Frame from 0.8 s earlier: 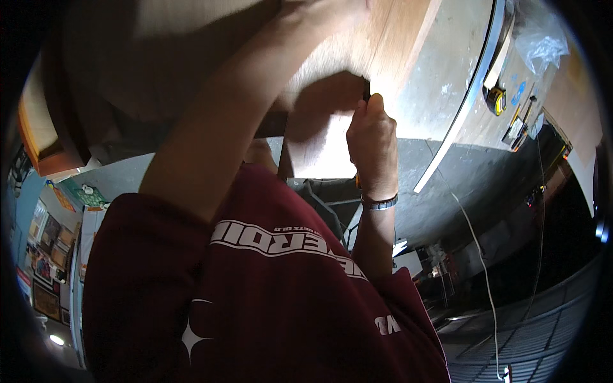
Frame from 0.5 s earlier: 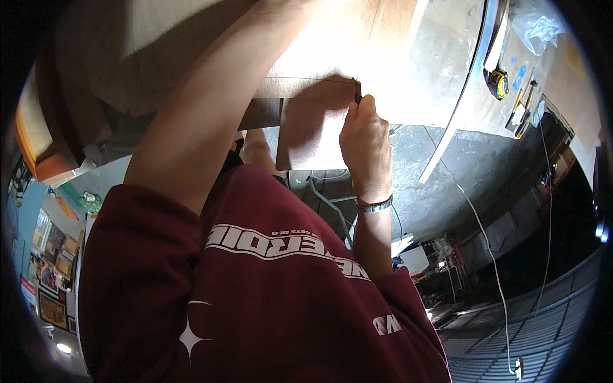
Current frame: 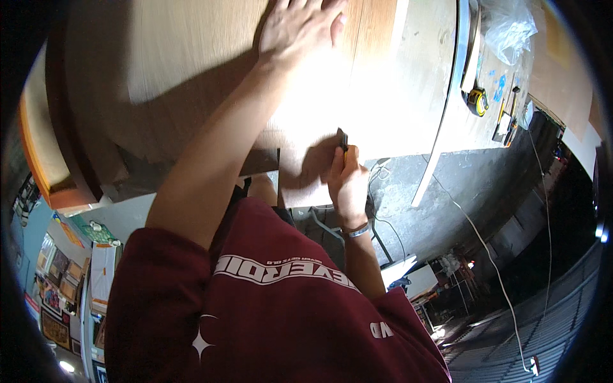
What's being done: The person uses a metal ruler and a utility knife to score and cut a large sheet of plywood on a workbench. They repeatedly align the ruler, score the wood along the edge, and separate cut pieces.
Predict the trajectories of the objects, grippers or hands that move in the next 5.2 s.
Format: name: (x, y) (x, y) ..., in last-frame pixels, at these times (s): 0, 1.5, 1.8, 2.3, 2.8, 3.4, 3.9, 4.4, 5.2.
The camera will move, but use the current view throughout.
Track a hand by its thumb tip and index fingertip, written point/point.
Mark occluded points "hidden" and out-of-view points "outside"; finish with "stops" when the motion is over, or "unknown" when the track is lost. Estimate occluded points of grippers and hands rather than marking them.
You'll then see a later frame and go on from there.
yellow and black utility knife: (344, 146) (367, 9) (368, 17) (349, 117) (343, 137) (378, 22) (365, 9) (364, 15) (340, 133)
left hand: (342, 23)/outside (345, 27)/outside (343, 19)/outside (340, 22)/outside (339, 12)/outside (336, 26)/outside (332, 34)/outside (343, 23)/outside (329, 6)/outside
right hand: (339, 148)/(341, 157) (365, 16)/(368, 28) (365, 23)/(364, 38) (345, 126)/(349, 136) (339, 145)/(344, 154) (369, 28)/(374, 35) (365, 20)/(368, 20) (360, 27)/(363, 36) (336, 143)/(341, 148)

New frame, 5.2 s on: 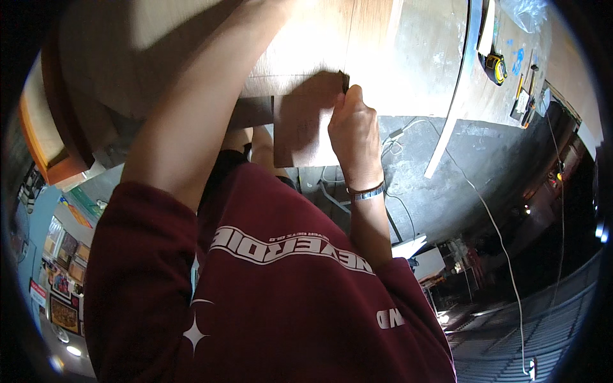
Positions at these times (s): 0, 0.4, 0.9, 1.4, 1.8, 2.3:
yellow and black utility knife: (346, 86) (365, 112) (312, 64) (313, 67) (356, 110) (431, 120)
thin plywood sheet with pencil lines: (249, 31) (249, 31) (249, 31) (239, 14) (246, 12) outside
right hand: (341, 96)/(346, 103) (350, 103)/(356, 106) (285, 73)/(324, 45) (286, 75)/(323, 50) (338, 90)/(360, 80) (414, 90)/(428, 85)

